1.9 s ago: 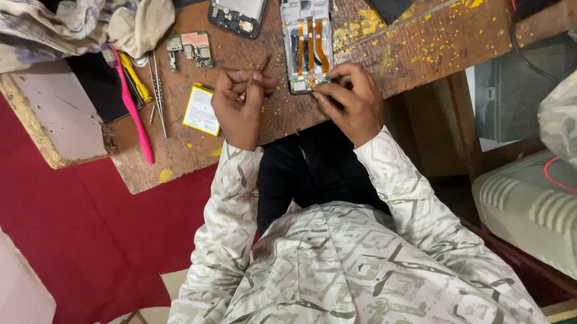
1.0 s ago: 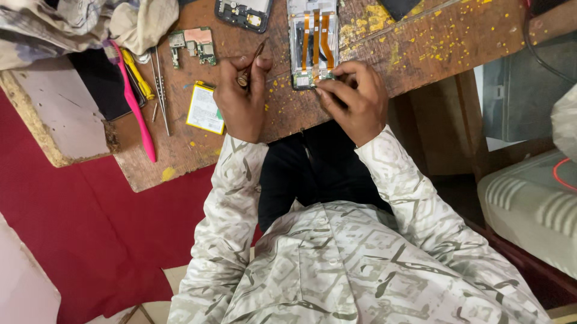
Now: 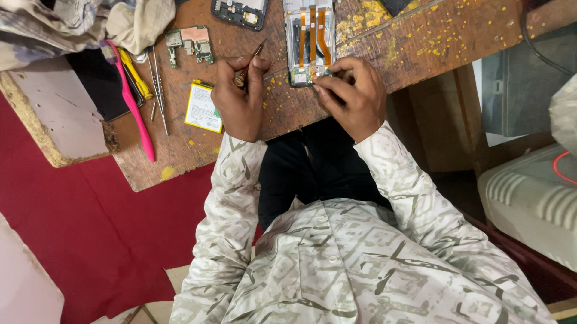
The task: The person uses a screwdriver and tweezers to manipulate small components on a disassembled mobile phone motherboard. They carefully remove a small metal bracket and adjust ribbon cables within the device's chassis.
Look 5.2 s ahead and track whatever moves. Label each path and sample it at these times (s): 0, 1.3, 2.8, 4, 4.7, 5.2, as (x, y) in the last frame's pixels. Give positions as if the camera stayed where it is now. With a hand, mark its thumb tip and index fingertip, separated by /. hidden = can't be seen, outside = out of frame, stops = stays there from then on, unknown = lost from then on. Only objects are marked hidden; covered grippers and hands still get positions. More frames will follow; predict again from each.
copper-colored precision screwdriver: (251, 61) (253, 62) (248, 62) (259, 49) (256, 60) (256, 60)
left hand: (255, 61)/(249, 63) (257, 63)/(252, 64) (252, 65)/(247, 66) (270, 59)/(266, 47) (295, 88)/(290, 87) (308, 85)/(301, 79)
right hand: (318, 90)/(321, 82) (315, 87)/(318, 80) (314, 88)/(317, 81) (310, 86)/(313, 77) stops

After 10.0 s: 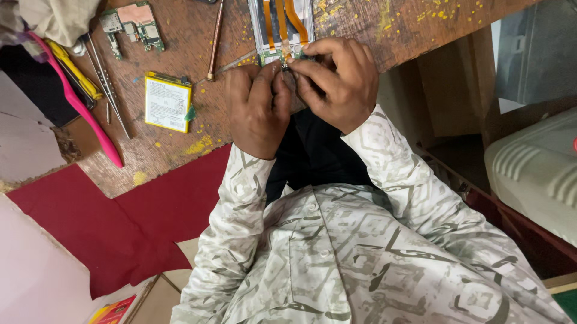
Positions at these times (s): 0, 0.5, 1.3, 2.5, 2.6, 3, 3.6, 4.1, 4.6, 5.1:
left hand: (279, 76)/(275, 61) (284, 78)/(279, 60) (287, 83)/(284, 60) (264, 73)/(256, 55) (275, 75)/(267, 58) (279, 67)/(274, 57) (274, 68)/(269, 64) (285, 74)/(281, 59) stops

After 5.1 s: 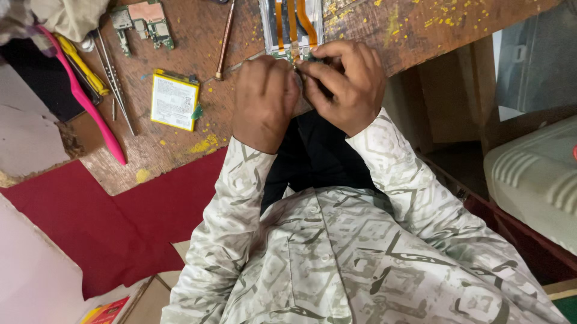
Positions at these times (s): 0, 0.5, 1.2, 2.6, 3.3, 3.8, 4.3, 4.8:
metal tweezers: (113, 82) (113, 82) (113, 82) (113, 82) (126, 89) (217, 104) (255, 91) (260, 93)
left hand: (290, 74)/(286, 60) (290, 71)/(285, 59) (282, 66)/(280, 49) (165, 115)/(154, 109) (82, 83)/(78, 52) (262, 87)/(265, 67) (286, 76)/(271, 71) (291, 83)/(274, 76)
right hand: (299, 70)/(298, 60) (300, 70)/(300, 59) (309, 69)/(302, 57) (324, 51)/(319, 46) (319, 55)/(316, 43) (316, 57)/(310, 44) (315, 55)/(307, 45) (314, 62)/(308, 48)

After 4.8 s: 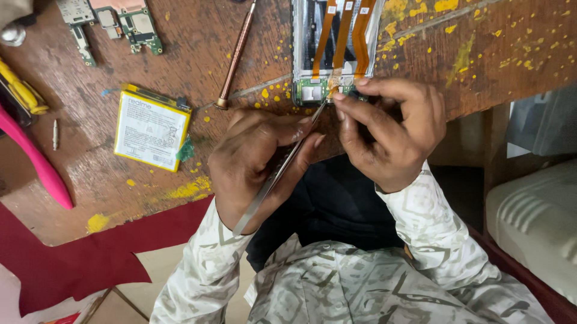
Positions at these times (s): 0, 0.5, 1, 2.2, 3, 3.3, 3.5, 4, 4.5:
left hand: (317, 143)/(296, 133) (317, 141)/(299, 132) (320, 144)/(299, 127) (321, 139)/(304, 122) stops

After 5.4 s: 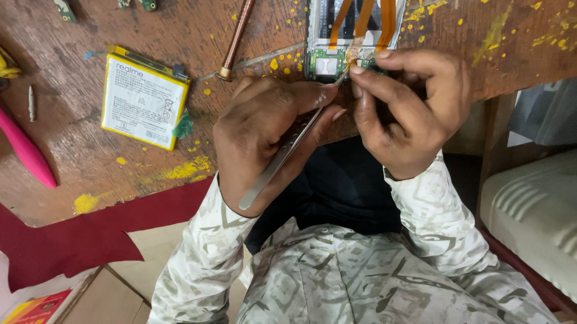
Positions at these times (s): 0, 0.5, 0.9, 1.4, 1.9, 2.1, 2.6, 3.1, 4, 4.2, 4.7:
left hand: (338, 115)/(324, 91) (336, 117)/(323, 91) (338, 114)/(324, 91) (333, 114)/(322, 93) (326, 121)/(320, 105) (327, 120)/(324, 104) (325, 119)/(325, 103) (328, 119)/(325, 102) (329, 117)/(323, 100) (329, 114)/(321, 97) (331, 114)/(323, 90)

